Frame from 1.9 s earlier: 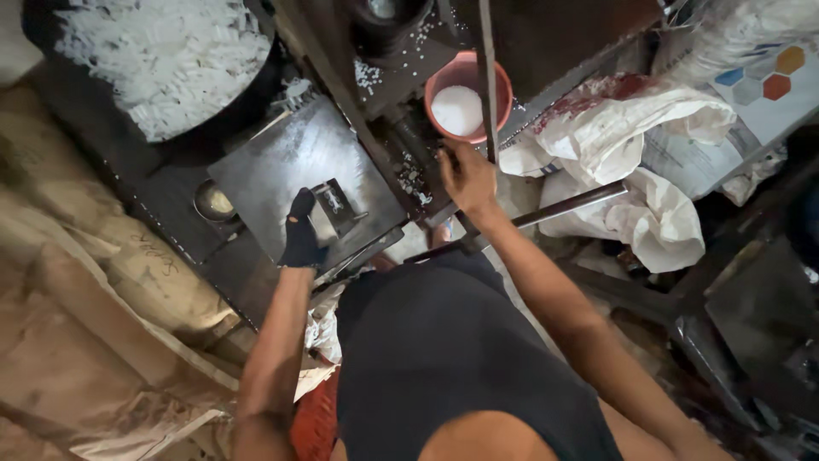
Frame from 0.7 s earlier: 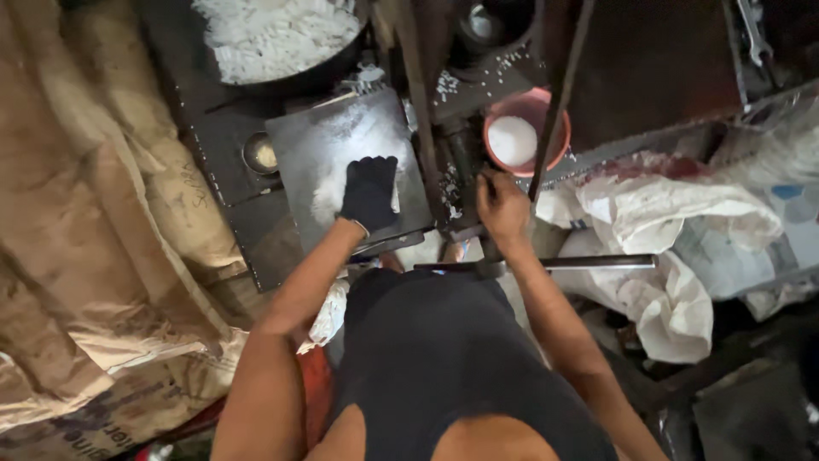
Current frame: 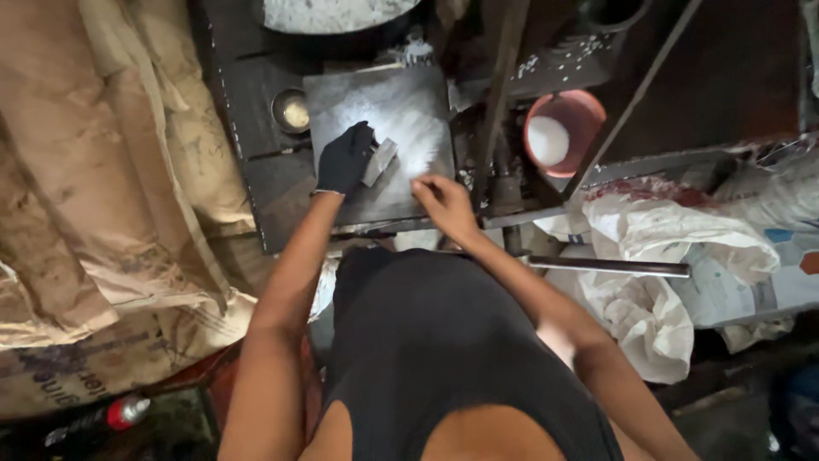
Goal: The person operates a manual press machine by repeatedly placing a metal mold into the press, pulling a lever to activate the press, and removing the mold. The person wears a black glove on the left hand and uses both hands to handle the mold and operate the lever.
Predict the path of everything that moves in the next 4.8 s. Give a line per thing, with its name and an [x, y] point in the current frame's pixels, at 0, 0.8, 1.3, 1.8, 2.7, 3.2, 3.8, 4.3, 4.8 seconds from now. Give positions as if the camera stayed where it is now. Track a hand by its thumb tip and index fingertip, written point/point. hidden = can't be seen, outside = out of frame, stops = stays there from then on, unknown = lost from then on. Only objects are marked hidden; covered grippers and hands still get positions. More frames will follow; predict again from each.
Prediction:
steel mold block with pins: [377, 161] [374, 157] [372, 164] [367, 159] [381, 164] [381, 164] [371, 155] [380, 149] [450, 84]
flat steel mold cover plate: hidden hidden hidden hidden [446, 135] [446, 136] [400, 163] [389, 156] [456, 90]
small white molded plastic piece: hidden [386, 175] [419, 184] hidden hidden hidden hidden hidden hidden
left hand: [370, 129]/[368, 121] [365, 141]/[364, 125] [334, 174]/[326, 154] [387, 188]/[339, 150] [461, 149]/[441, 116] [449, 145]/[440, 131] [353, 170]/[346, 154] [389, 174]/[365, 144] [460, 109]/[431, 72]
right hand: [417, 187]/[416, 183] [396, 185]/[391, 189] [425, 181]/[418, 183] [393, 143]/[367, 111] [524, 169]/[527, 170] [509, 177]/[512, 177] [384, 172]/[406, 148] [469, 190]/[466, 184] [512, 168]/[514, 167]

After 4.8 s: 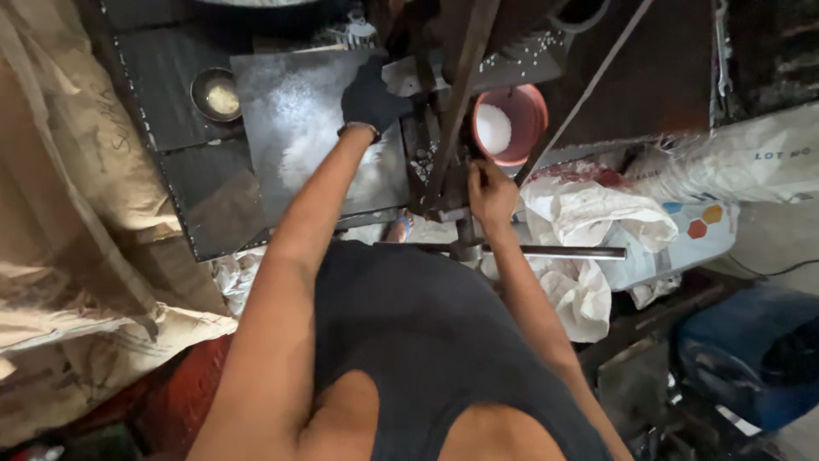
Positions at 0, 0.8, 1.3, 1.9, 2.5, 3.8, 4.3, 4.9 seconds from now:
steel T-bar screw handle: [468, 251] [468, 251] [461, 261] [442, 264] [458, 242] [516, 254] stops
left hand: [417, 104]/[382, 64] [427, 92]/[418, 69] [289, 202]/[242, 192] [305, 229]/[291, 215] [368, 287]/[363, 273] [456, 152]/[461, 156] [463, 153]/[468, 157] [452, 156]/[456, 158]
right hand: [475, 167]/[477, 166] [478, 167]/[479, 165] [513, 262]/[519, 250] [398, 254]/[379, 260] [598, 190]/[572, 190] outside outside outside

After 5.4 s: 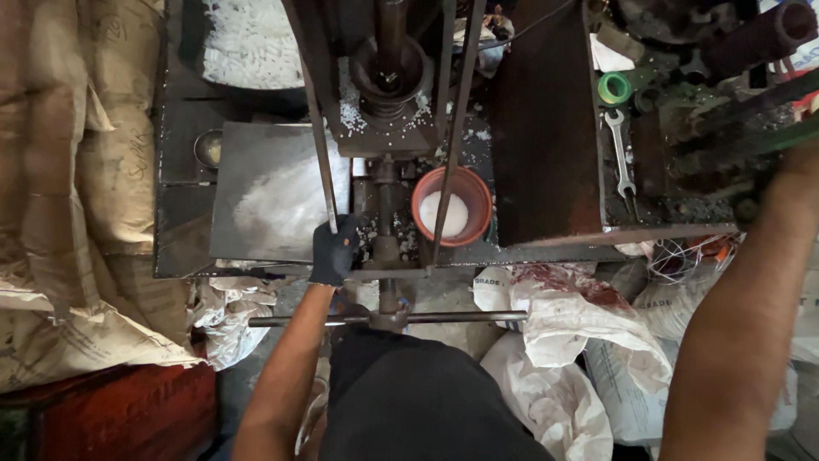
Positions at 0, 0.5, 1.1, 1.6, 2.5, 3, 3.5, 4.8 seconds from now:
steel mold block with pins: [361, 166] [361, 166] [361, 166] [361, 166] [361, 166] [361, 166] hidden [303, 184]
steel T-bar screw handle: [388, 319] [388, 319] [388, 319] [383, 326] [384, 330] [399, 337] [378, 327] [398, 329]
green press lever: [765, 143] [747, 145] [781, 140] [781, 140] hidden hidden hidden hidden
left hand: [354, 218]/[363, 224] [351, 218]/[358, 225] [348, 208]/[358, 214] [312, 330]/[296, 324] [295, 323]/[290, 322] [330, 325]/[327, 322] [264, 243]/[271, 247] [302, 201]/[288, 169]
right hand: [786, 117]/[769, 131] [786, 123]/[771, 138] outside/[812, 185] [798, 205]/[769, 215] [539, 317]/[521, 326] [257, 355]/[254, 355] [246, 304]/[253, 305] [397, 173]/[401, 169]

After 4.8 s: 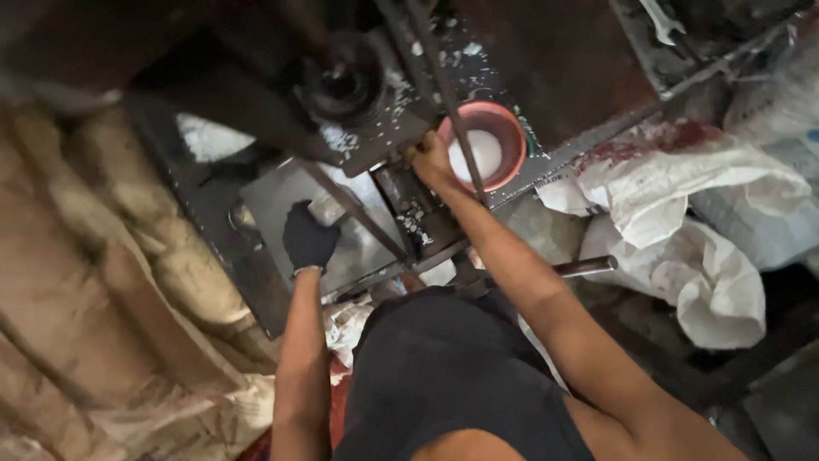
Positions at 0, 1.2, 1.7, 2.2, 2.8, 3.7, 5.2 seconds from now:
steel mold block with pins: [329, 207] [296, 238] [299, 241] [302, 248] [303, 241] [300, 231] [320, 239]
flat steel mold cover plate: hidden [303, 244] [309, 245] [314, 253] [335, 242] [343, 165] hidden
red plastic cup of white granules: [481, 146] [456, 156] [466, 159] stops
left hand: [337, 225]/[309, 203] [309, 247]/[270, 237] [311, 257]/[287, 244] [298, 303]/[301, 297] [342, 253]/[328, 240] [312, 225]/[307, 211] [339, 256]/[321, 217]
right hand: [407, 149]/[408, 143] [431, 176]/[432, 171] [294, 296]/[263, 293] [304, 272]/[325, 222] [351, 277]/[349, 259] [403, 231]/[407, 224] [408, 225]/[416, 225]

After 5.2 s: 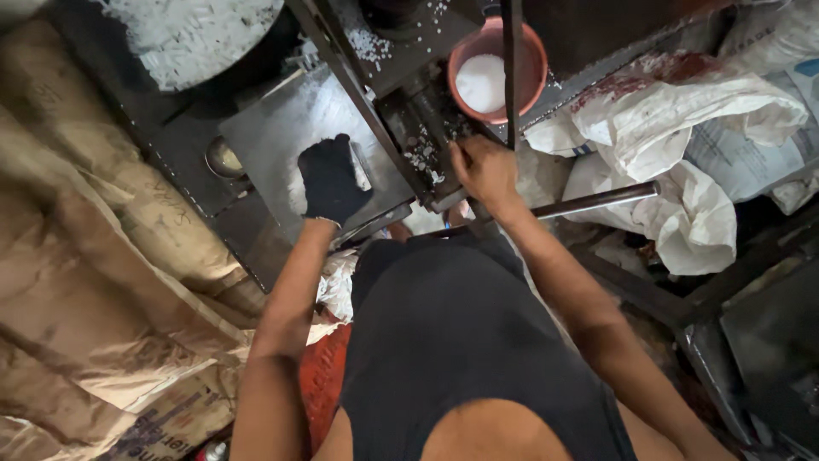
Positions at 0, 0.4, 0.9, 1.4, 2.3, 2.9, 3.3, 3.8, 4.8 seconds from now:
steel mold block with pins: [351, 168] [331, 187] [316, 178] [321, 171] [298, 193] [320, 184] [320, 184] [320, 184] [330, 149]
flat steel mold cover plate: hidden hidden hidden hidden hidden hidden hidden [369, 156] [325, 160]
small white molded plastic piece: hidden hidden [333, 172] [348, 181] hidden hidden hidden hidden hidden
left hand: [367, 188]/[347, 143] [344, 212]/[306, 151] [288, 159]/[297, 152] [301, 162]/[291, 147] [339, 207]/[280, 187] [379, 202]/[373, 199] [385, 106]/[371, 86] [379, 169]/[363, 158] [342, 174]/[307, 147]
right hand: [452, 147]/[459, 148] [441, 169]/[441, 162] [333, 180]/[340, 191] [358, 186]/[357, 192] [329, 173]/[283, 156] [394, 198]/[396, 193] [456, 148]/[468, 153] [432, 184]/[431, 186] [417, 175]/[413, 171]

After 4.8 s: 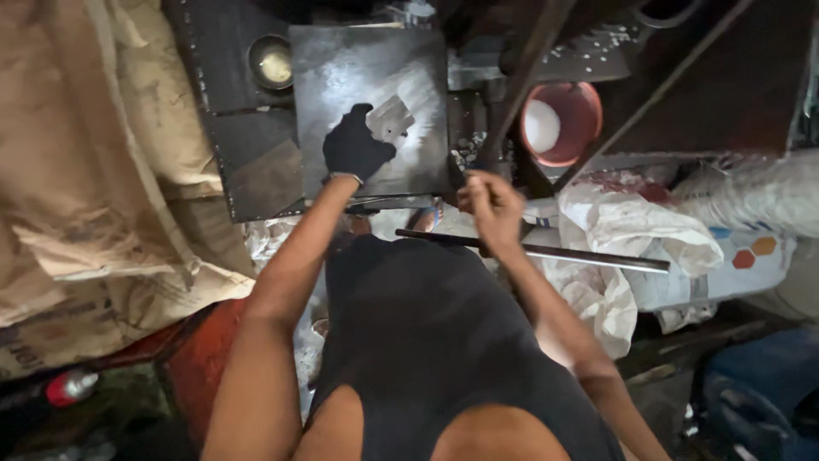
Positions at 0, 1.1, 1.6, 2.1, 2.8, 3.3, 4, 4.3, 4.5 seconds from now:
steel mold block with pins: [389, 119] hidden [430, 68] stops
steel T-bar screw handle: [502, 246] [502, 246] [502, 246] [488, 250] [493, 237] [504, 243] [541, 243] stops
left hand: [393, 148]/[372, 107] [477, 77]/[464, 56] [419, 113]/[423, 110] [386, 188]/[389, 187] [394, 252]/[382, 243] [413, 260]/[401, 250] [510, 147]/[508, 153] stops
right hand: [474, 179]/[469, 174] [509, 148]/[511, 156] [516, 178]/[516, 177] [495, 233]/[488, 239] [658, 201]/[626, 197] [659, 205]/[622, 214] outside outside outside

